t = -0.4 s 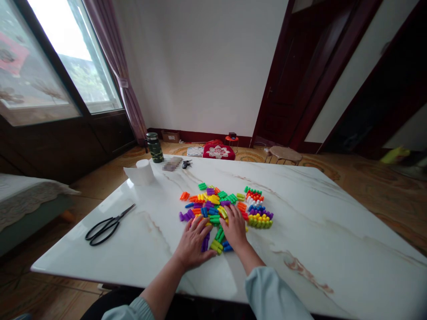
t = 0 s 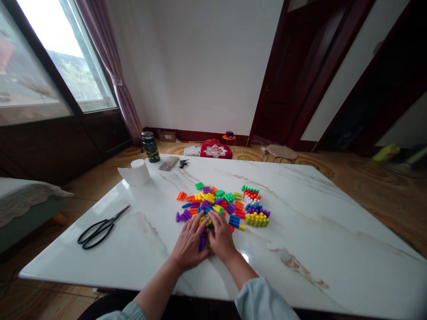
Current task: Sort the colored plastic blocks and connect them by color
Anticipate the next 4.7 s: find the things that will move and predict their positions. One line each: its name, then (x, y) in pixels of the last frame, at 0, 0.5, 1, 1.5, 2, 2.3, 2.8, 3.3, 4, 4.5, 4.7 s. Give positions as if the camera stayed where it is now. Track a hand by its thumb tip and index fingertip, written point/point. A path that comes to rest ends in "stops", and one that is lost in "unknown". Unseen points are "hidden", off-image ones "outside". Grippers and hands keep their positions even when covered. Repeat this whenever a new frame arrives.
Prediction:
red plastic block: (240, 214) (246, 220) (251, 226) (257, 232) (252, 227) stops
red plastic block: (230, 232) (230, 232) (230, 232) (230, 232) (230, 232) (230, 232) (232, 234) (268, 233) (262, 229) stops
right hand: (212, 228)/(207, 213) (241, 209)/(238, 213) (242, 206)/(238, 203) (258, 234)/(255, 229) (256, 229)/(256, 224) (247, 232)/(240, 227) (235, 237)/(229, 230) (269, 235)/(266, 233) (269, 230)/(265, 219) (234, 211)/(225, 201) (227, 207)/(220, 197)

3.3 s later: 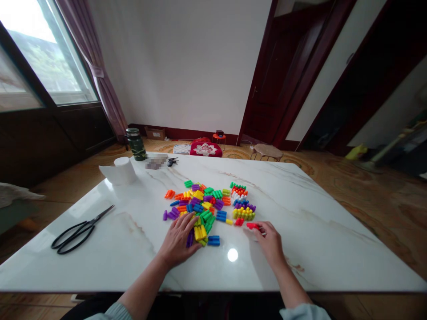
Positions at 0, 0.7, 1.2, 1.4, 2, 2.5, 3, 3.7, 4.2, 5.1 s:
red plastic block: hidden hidden hidden (212, 201) (212, 209) (240, 236) (256, 222) stops
left hand: (199, 243)/(199, 218) (200, 243)/(199, 218) (199, 243)/(199, 218) (199, 243)/(199, 218) (199, 242)/(199, 218) (199, 241)/(199, 218) (199, 241)/(199, 218) (197, 238)/(199, 219) (196, 216)/(200, 208) (193, 238)/(193, 218)
right hand: (255, 228)/(252, 226) (255, 223)/(251, 213) (222, 207)/(214, 198) (215, 204)/(209, 195) (216, 206)/(212, 203) (243, 236)/(239, 233) (260, 223)/(258, 217) (202, 235)/(203, 220) (208, 228)/(206, 224) (208, 230)/(205, 223)

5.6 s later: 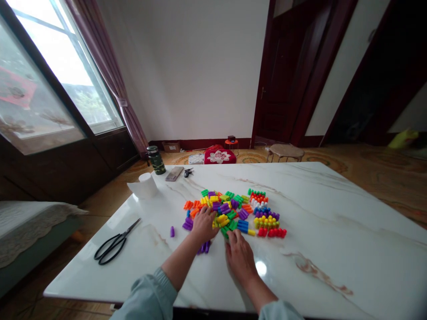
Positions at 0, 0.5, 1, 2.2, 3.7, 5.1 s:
lime green plastic block: hidden hidden hidden (236, 236) (276, 224) (275, 223)
left hand: (217, 227)/(218, 215) (219, 226)/(219, 215) (215, 230)/(218, 216) (225, 244)/(229, 244) (226, 243)/(230, 244) (224, 243)/(228, 239)
right hand: (230, 243)/(226, 233) (230, 243)/(226, 233) (230, 243)/(226, 234) (235, 239)/(236, 238) (286, 227)/(278, 221) (231, 241)/(230, 238)

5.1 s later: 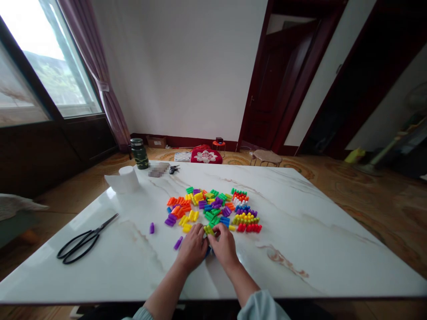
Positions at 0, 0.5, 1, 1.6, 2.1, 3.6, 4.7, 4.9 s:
red plastic block: (241, 228) (241, 228) (241, 228) (241, 228) (241, 228) (241, 227) (217, 241) hidden
red plastic block: (250, 228) (250, 228) (250, 228) (250, 228) (250, 228) hidden (232, 250) (233, 251)
red plastic block: (258, 228) (258, 228) (258, 228) (258, 228) (258, 228) hidden (236, 238) (236, 242)
lime green plastic block: (209, 230) (240, 217) (259, 221) (260, 221) (260, 221) hidden hidden hidden
left hand: (206, 238)/(209, 234) (207, 238)/(211, 229) (207, 238)/(211, 230) (207, 238)/(211, 230) (207, 238)/(210, 230) (206, 228)/(211, 220) (216, 228)/(219, 208) (234, 259)/(241, 233)
right hand: (213, 235)/(212, 233) (244, 219)/(242, 215) (264, 222)/(260, 217) (273, 233)/(272, 227) (271, 233)/(268, 227) (246, 210)/(250, 207) (229, 198)/(233, 187) (229, 204)/(230, 196)

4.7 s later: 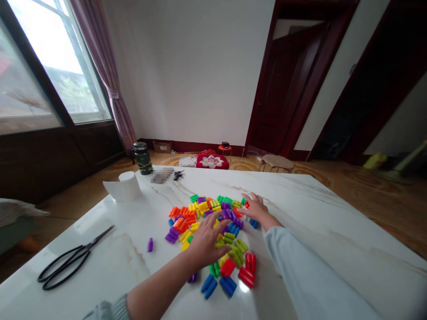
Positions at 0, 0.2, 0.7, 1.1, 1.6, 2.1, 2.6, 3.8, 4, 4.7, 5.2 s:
pile of colored plastic blocks: (208, 224) (208, 225) (208, 228) (207, 228) (206, 238) (207, 234) (206, 231) (205, 236) (206, 236) (203, 230) (205, 229)
left hand: (226, 248)/(229, 222) (251, 293)/(257, 257) (246, 279)/(247, 257) (233, 256)/(233, 244) (201, 229)/(203, 231) (205, 289)/(208, 234) (208, 286)/(210, 234) (212, 237)/(220, 209) (208, 230)/(216, 204) (177, 255)/(173, 224) (218, 288)/(222, 242)
right hand: (239, 209)/(243, 196) (240, 216)/(241, 207) (246, 221)/(248, 215) unknown

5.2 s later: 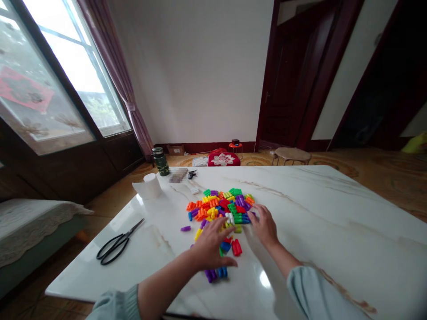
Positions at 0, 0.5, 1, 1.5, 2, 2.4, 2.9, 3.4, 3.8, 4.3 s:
pile of colored plastic blocks: (220, 220) (213, 215) (196, 216) (197, 217) (194, 217) (198, 222) (196, 221) (197, 223) (201, 228) (209, 229)
small single purple block: (185, 228) (185, 228) (168, 219) (166, 228) (166, 228) hidden hidden hidden hidden hidden
left hand: (234, 269)/(236, 231) (227, 268)/(235, 249) (213, 257)/(217, 249) (220, 268)/(227, 247) (221, 266)/(227, 251) (181, 224)/(185, 220) (166, 221)/(162, 215) (176, 204)/(178, 200) (187, 204)/(188, 200) (199, 202)/(200, 200)
right hand: (250, 214)/(250, 207) (231, 192)/(230, 190) (215, 196)/(217, 193) (225, 185)/(227, 185) (222, 200)/(224, 197) (225, 218)/(230, 209) (222, 221)/(229, 210) (216, 199)/(221, 192) (214, 202)/(216, 196) (222, 205)/(222, 199)

